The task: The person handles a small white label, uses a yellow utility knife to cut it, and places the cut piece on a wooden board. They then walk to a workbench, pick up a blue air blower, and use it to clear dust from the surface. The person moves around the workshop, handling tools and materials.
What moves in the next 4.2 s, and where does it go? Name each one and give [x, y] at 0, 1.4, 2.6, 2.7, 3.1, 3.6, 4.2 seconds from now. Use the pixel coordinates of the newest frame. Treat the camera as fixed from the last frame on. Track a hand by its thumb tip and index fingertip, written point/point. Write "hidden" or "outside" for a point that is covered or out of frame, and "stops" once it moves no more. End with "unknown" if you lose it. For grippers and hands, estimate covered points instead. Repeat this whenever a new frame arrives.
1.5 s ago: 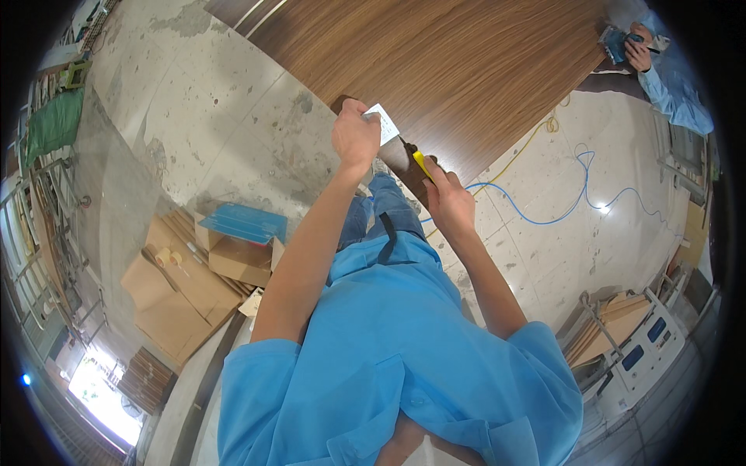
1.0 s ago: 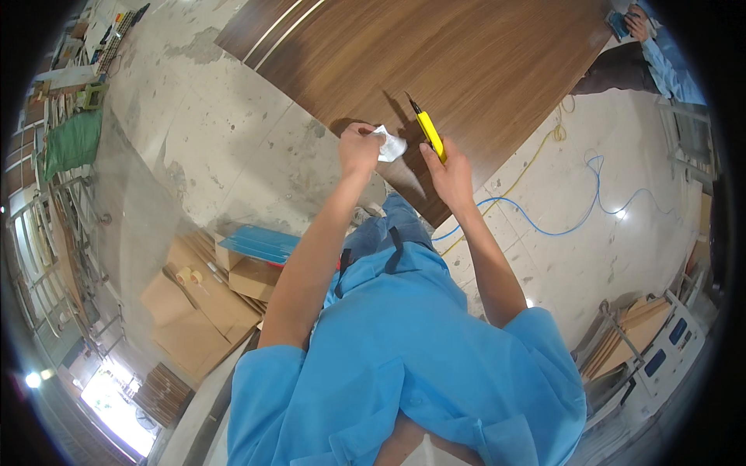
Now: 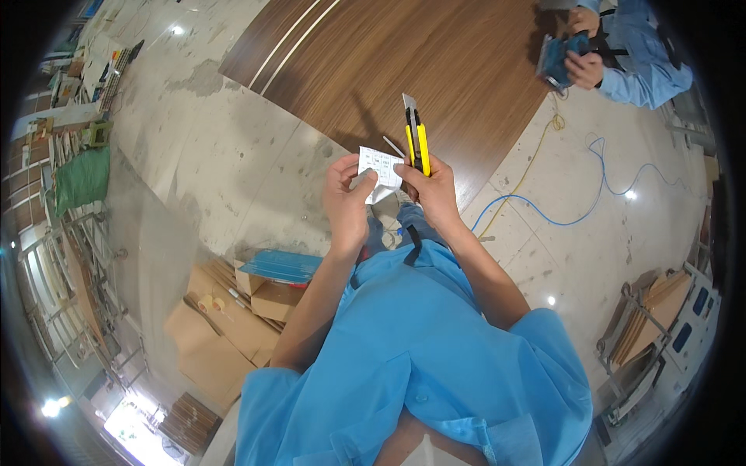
yellow utility knife: [417, 140] [415, 154] [409, 179] [408, 171] [413, 151] [408, 171] [401, 174]
small white printed label: [380, 171] [389, 168] [385, 164] stops
left hand: [372, 174]/[359, 160] [379, 165]/[377, 167] [378, 161]/[374, 164] stops
right hand: [397, 167]/[401, 169] [408, 167]/[417, 160] [412, 187]/[414, 172] [411, 182]/[413, 170] [409, 163]/[412, 165] [411, 181]/[415, 165] [407, 186]/[406, 164]

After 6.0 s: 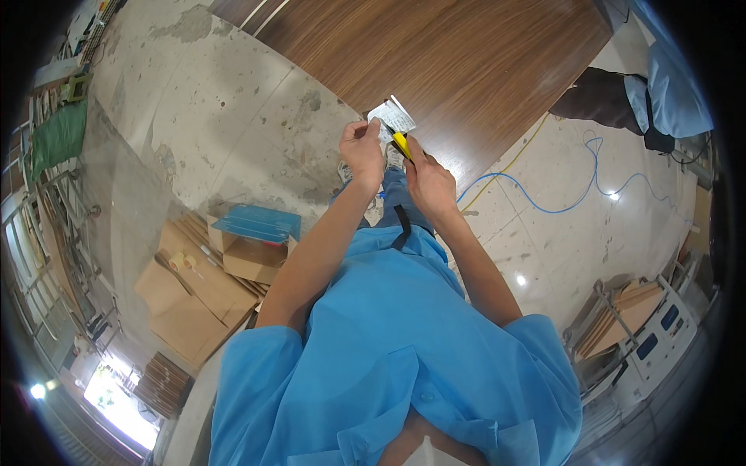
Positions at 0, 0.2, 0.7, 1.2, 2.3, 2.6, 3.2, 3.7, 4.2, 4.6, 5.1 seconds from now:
yellow utility knife: [402, 144] [404, 147] [407, 152] [411, 156] [436, 146] [414, 102] [377, 100] [446, 201] [507, 274] [561, 277] [568, 271]
small white printed label: [389, 120] [390, 120] [389, 120] [387, 119] [374, 119] [316, 131] [271, 197] [288, 161] [556, 204] [596, 231] [633, 209]
white label offcut: hidden hidden hidden hidden [392, 121] [387, 118] [376, 115] [418, 209] [484, 267] [550, 263] [553, 268]
left hand: [375, 119]/[371, 124] [374, 119]/[370, 123] [374, 118]/[370, 123] [374, 117]/[371, 123] [369, 112]/[365, 117] [309, 126]/[307, 127] [265, 189]/[262, 192] [286, 155]/[285, 154] [555, 212]/[558, 194] [593, 239]/[597, 224] [632, 216]/[632, 204]
right hand: [410, 162]/[413, 139] [410, 166]/[415, 141] [415, 170]/[418, 146] [417, 176]/[421, 151] [427, 160]/[444, 149] [398, 123]/[419, 114] [374, 127]/[379, 123] [424, 207]/[432, 197] [491, 268]/[490, 267] [547, 270]/[550, 266] [560, 267]/[555, 271]

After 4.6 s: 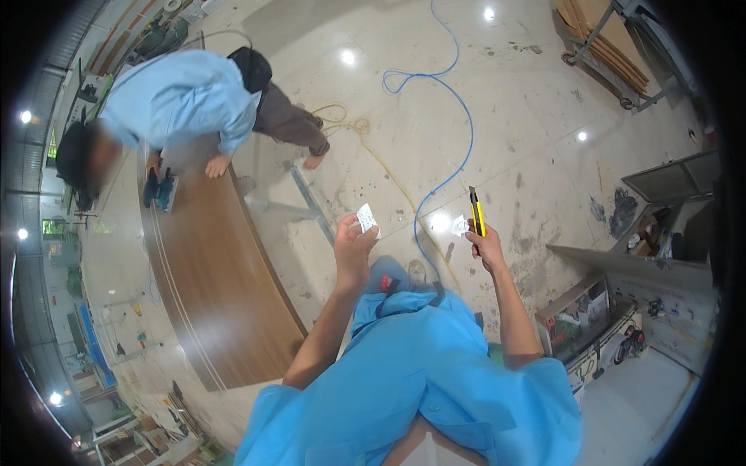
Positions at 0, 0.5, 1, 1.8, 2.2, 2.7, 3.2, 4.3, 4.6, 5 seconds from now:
yellow utility knife: [477, 216] [511, 158] [499, 129] outside [243, 1] [190, 53] [184, 59] [178, 58] stops
small white printed label: [367, 219] [387, 93] [398, 11] [291, 3] [261, 17] [221, 31] [213, 32] [245, 33] [239, 32] [220, 40]
white label offcut: [460, 226] [505, 180] hidden hidden hidden hidden hidden hidden hidden hidden
left hand: [373, 229]/[362, 215] [394, 98]/[384, 93] [404, 13]/[396, 12] [296, 2]/[291, 5] [266, 14]/[260, 18] [224, 26]/[221, 33] [215, 28]/[211, 35] [246, 31]/[243, 36] [241, 30]/[237, 34] [222, 39]/[218, 43]
right hand: [466, 234]/[468, 223] [506, 169]/[510, 176] [502, 136]/[503, 136] outside [247, 3]/[251, 6] [195, 49]/[194, 53] [189, 57]/[188, 59] [190, 41]/[188, 36] [190, 38]/[190, 31] [205, 36]/[204, 36]

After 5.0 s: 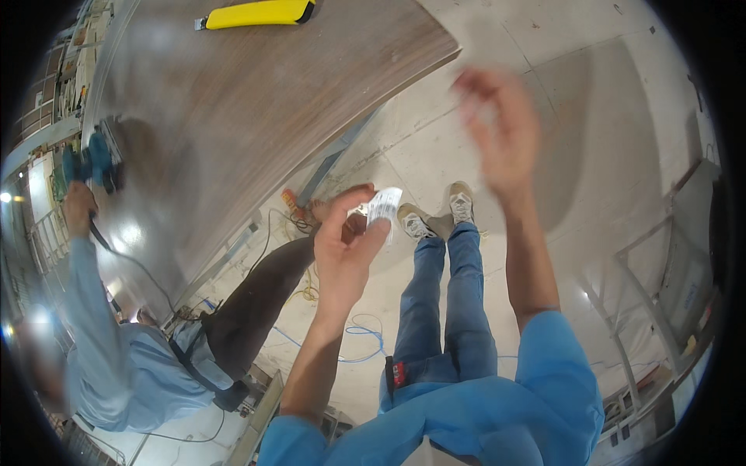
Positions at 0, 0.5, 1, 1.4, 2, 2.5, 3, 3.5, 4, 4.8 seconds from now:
small white printed label: [384, 210] [352, 130] [358, 129] [372, 104] [378, 62] [359, 57] [372, 53] [351, 51] [370, 62] [370, 62]
left hand: [383, 226]/[373, 195] [365, 153]/[346, 122] [358, 147]/[348, 127] [357, 122]/[345, 106] [358, 84]/[351, 90] [346, 74]/[299, 105] [353, 70]/[298, 105] [330, 69]/[279, 106] [309, 122]/[275, 138] [255, 23]/[272, 45]
right hand: [451, 102]/[463, 76] [397, 99]/[407, 92] [379, 105]/[379, 85] [392, 89]/[398, 78] [403, 47]/[420, 41] [387, 45]/[405, 39] [399, 40]/[419, 37] [374, 38]/[397, 33] [394, 66]/[411, 63] [432, 48]/[427, 47]

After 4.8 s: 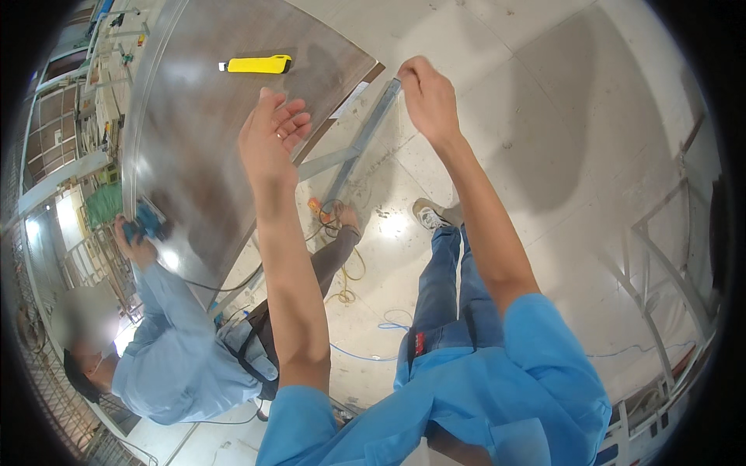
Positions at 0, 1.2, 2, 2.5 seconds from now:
yellow utility knife: [256, 64] [449, 234] outside hidden
left hand: [268, 91]/[283, 99] [476, 213]/[467, 186] outside unknown
right hand: [396, 80]/[395, 78] [469, 197]/[456, 193] outside outside

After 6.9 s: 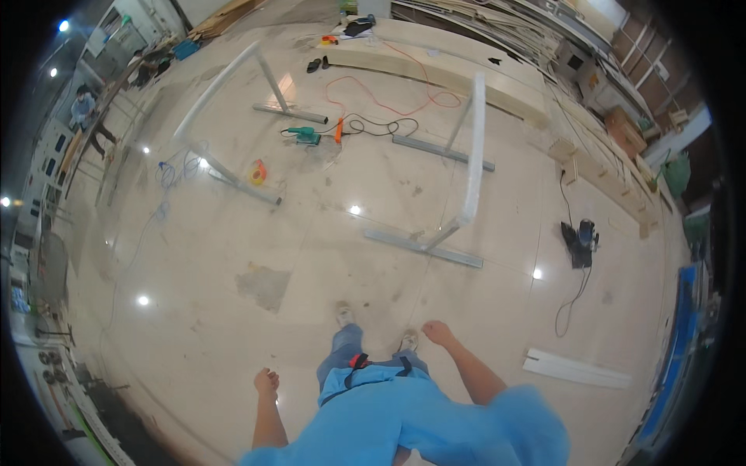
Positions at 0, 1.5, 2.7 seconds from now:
blue air blower with hose: [170, 175] [170, 175] [154, 147]
left hand: [271, 365]/[274, 367] [170, 273]/[174, 274] [133, 175]/[141, 176]
right hand: [422, 328]/[424, 328] [166, 176]/[171, 177] [136, 164]/[137, 169]

